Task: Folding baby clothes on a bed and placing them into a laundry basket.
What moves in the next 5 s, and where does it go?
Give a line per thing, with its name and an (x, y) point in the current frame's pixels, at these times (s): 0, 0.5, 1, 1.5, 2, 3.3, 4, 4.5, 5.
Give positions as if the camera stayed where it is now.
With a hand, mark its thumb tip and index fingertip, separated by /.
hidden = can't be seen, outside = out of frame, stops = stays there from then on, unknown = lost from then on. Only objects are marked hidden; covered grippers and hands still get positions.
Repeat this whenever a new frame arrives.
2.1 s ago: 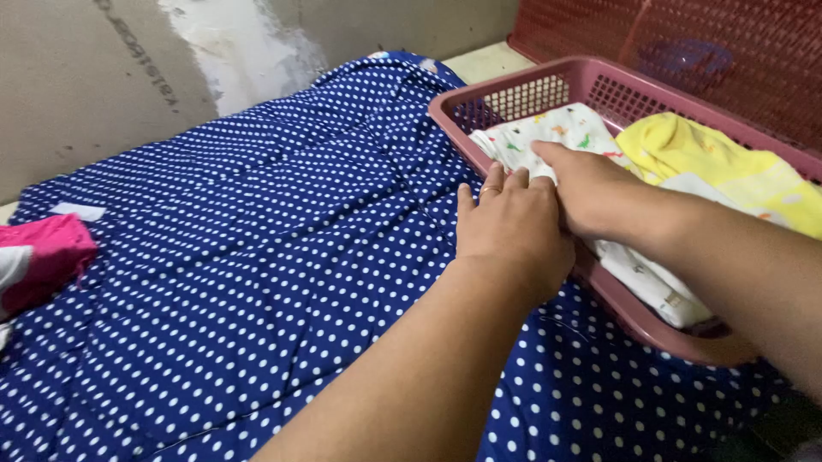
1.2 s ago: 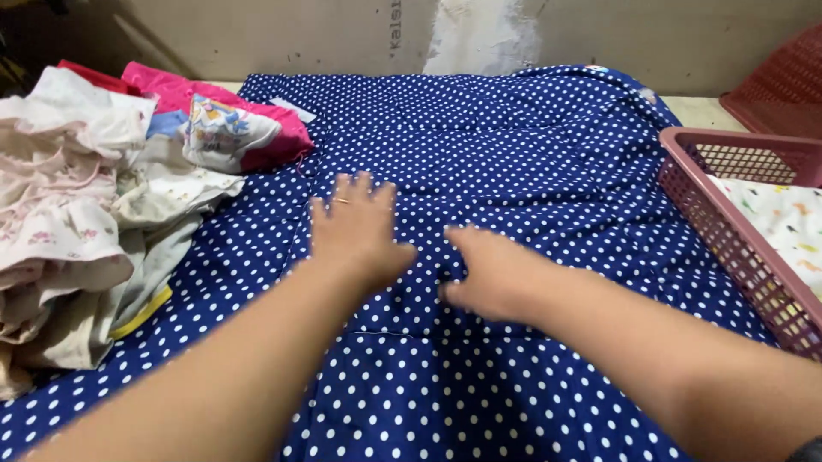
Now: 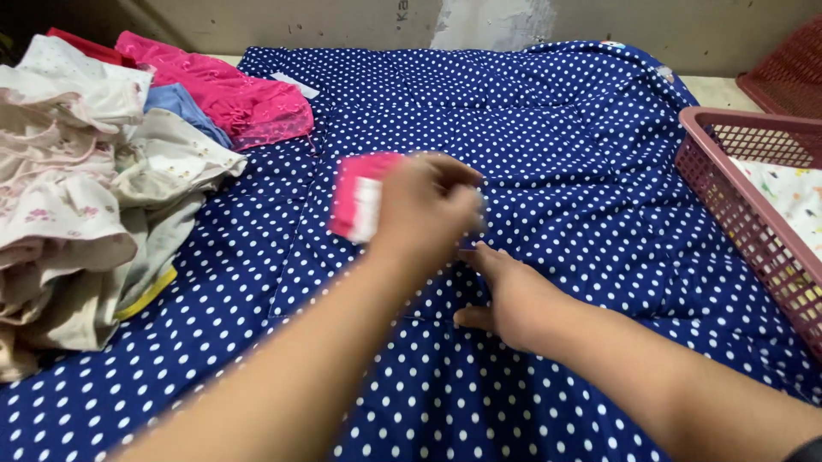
pink and white baby shorts: (383, 199) (477, 230) (476, 252) (506, 268) (503, 265) (501, 315) (505, 243) (510, 229) (515, 268)
left hand: (468, 194)/(482, 183) (573, 273)/(545, 239) (489, 309)/(467, 286) (492, 333)/(489, 309) (489, 308)/(463, 298) (462, 298)/(488, 286) (385, 214)/(368, 189) (435, 264)/(434, 247) (456, 329)/(400, 259)
right hand: (461, 317)/(453, 251) (492, 325)/(497, 266) (502, 343)/(498, 280) (554, 307)/(528, 285) (558, 283)/(543, 262) (529, 299)/(499, 298) (591, 230)/(562, 225) (595, 289)/(582, 264) (604, 317)/(611, 302)

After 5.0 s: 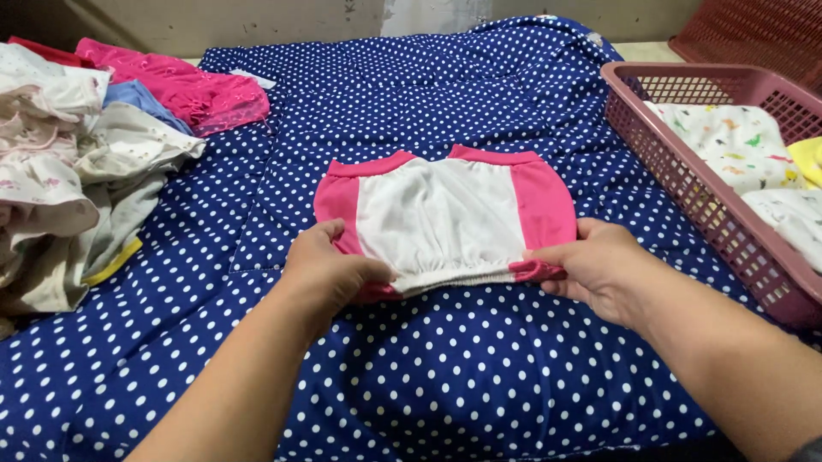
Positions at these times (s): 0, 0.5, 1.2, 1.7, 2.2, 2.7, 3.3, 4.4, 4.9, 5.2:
pink and white baby shorts: (443, 221) (443, 232) (443, 234) (446, 263) (442, 259) (440, 258) (443, 262) (434, 260) stops
left hand: (390, 275)/(341, 225) (414, 341)/(421, 257) (389, 319)/(400, 281) (375, 348)/(372, 340) (422, 274)/(404, 216) (398, 232)/(372, 203) (399, 240)/(373, 198) (328, 242)/(286, 218) (329, 241)/(295, 223) (328, 243)/(293, 224)
right hand: (524, 253)/(533, 243) (464, 340)/(446, 264) (482, 314)/(473, 262) (524, 321)/(491, 306) (434, 271)/(447, 228) (484, 241)/(501, 203) (490, 226)/(514, 190) (504, 243)/(527, 207) (464, 242)/(483, 202) (489, 235)/(511, 198)

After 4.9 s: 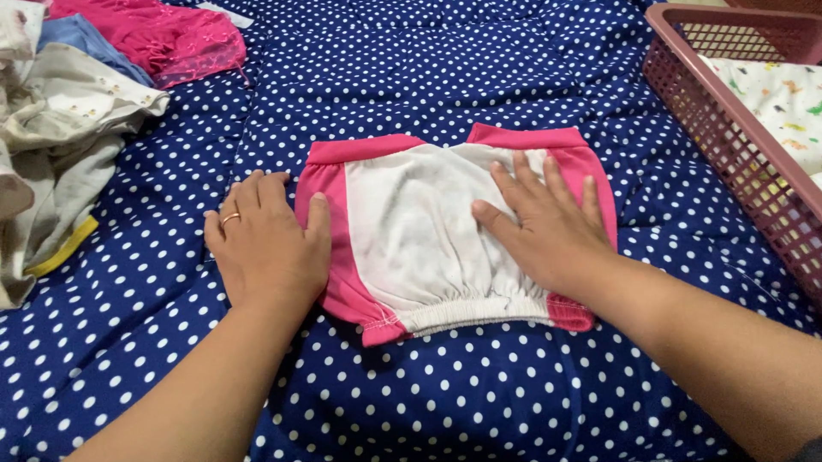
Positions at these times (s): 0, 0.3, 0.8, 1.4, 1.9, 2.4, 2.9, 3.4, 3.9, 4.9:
pink and white baby shorts: (452, 231) (450, 232) (460, 223) (456, 225) (460, 225) (489, 226) (514, 210) (536, 230) (531, 214) (527, 214)
left hand: (321, 201)/(279, 178) (319, 203)/(277, 179) (320, 203)/(278, 179) (321, 189)/(297, 179) (342, 159)/(318, 146) (359, 124)/(370, 134) (456, 56)/(469, 50) (573, 113)/(565, 72) (583, 318)/(561, 217) (535, 334)/(547, 243)
right hand: (480, 206)/(503, 157) (510, 199)/(536, 154) (375, 289)/(377, 274) (354, 302)/(391, 290) (334, 303)/(384, 289) (387, 289)/(392, 265) (520, 255)/(508, 243) (576, 184)/(548, 189) (592, 177)/(545, 193) (584, 231)/(567, 216)

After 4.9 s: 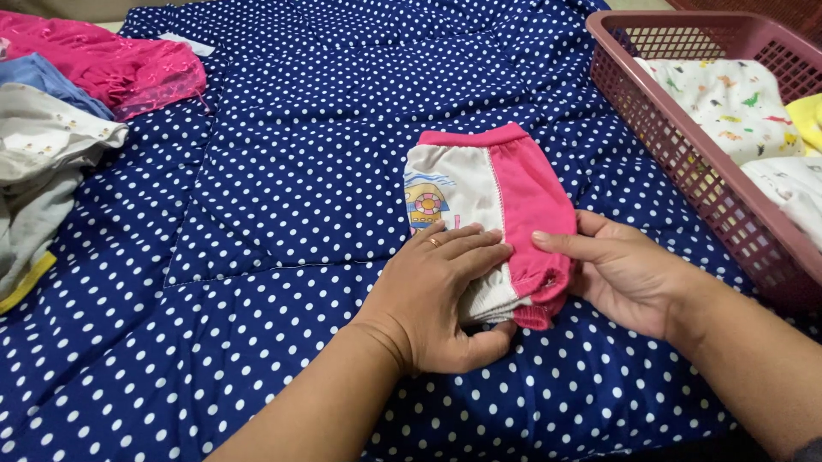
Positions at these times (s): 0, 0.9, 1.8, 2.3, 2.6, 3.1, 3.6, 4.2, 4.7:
pink and white baby shorts: (488, 221) (498, 228) (498, 234) (498, 231) (494, 232) (495, 237) (498, 234) (498, 233) (497, 254)
left hand: (499, 338)/(506, 248) (498, 293)/(487, 290) (499, 313)/(489, 265) (500, 307)/(491, 265) (450, 244)/(419, 200) (482, 279)/(485, 234) (433, 299)/(476, 261) (442, 290)/(459, 258) (457, 293)/(464, 253)
right hand: (543, 233)/(529, 220) (557, 196)/(552, 205) (479, 205)/(481, 164) (501, 249)/(493, 199) (535, 251)/(534, 194) (558, 253)/(555, 210) (573, 297)/(548, 232) (585, 270)/(554, 255) (534, 279)/(519, 221)

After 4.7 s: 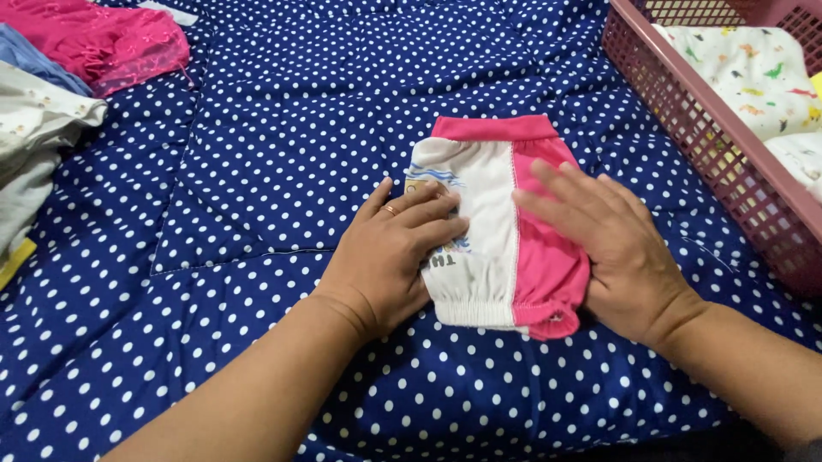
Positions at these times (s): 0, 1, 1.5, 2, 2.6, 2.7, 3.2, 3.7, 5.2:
pink and white baby shorts: (498, 225) (508, 175) (507, 172) (503, 181) (493, 172) (494, 173) (494, 170) (489, 175) (500, 180)
left hand: (456, 265)/(464, 223) (436, 170)/(443, 179) (436, 152)/(440, 185) (444, 165)/(420, 178) (496, 220)/(498, 159) (496, 220)/(497, 158) (514, 219)/(507, 152) (499, 223)/(485, 154) (486, 199)/(420, 156)
right hand: (537, 250)/(522, 189) (563, 169)/(536, 170) (569, 161)/(542, 166) (564, 176)/(544, 192) (511, 215)/(517, 149) (508, 217)/(514, 164) (454, 196)/(457, 123) (485, 194)/(506, 134) (521, 210)/(541, 149)

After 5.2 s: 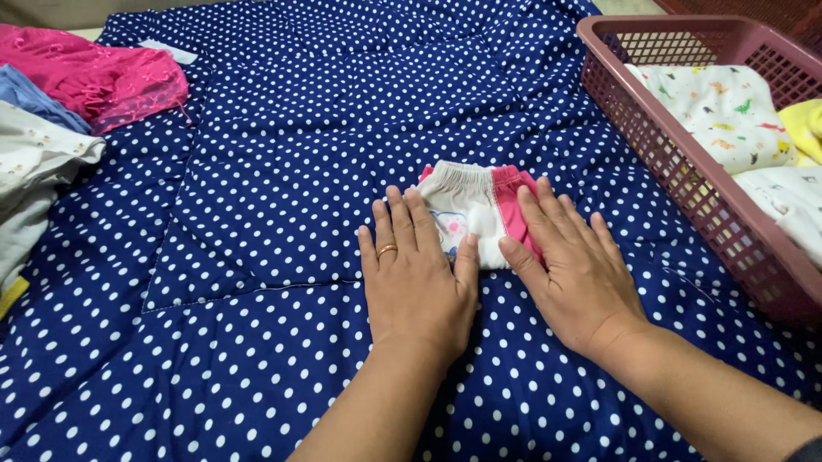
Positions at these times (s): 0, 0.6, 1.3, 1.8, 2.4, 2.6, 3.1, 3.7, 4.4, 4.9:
pink and white baby shorts: (482, 216) (486, 215) (505, 193) (642, 95) (790, 91) (783, 94) (782, 92) (758, 88) (742, 90) (736, 113)
left hand: (469, 235)/(404, 193) (441, 193)/(377, 179) (472, 164)/(452, 161) (569, 45)/(536, 48) (745, 75)/(740, 75) (737, 115)/(749, 75) (723, 133)/(737, 87) (723, 134)/(757, 42) (728, 148)/(704, 92) (756, 200)/(717, 131)
right hand: (503, 244)/(521, 184) (523, 210)/(540, 214) (545, 175)/(544, 176) (701, 68)/(692, 62) outside outside outside (735, 129)/(748, 89) (718, 136)/(731, 95) (707, 156)/(711, 124)

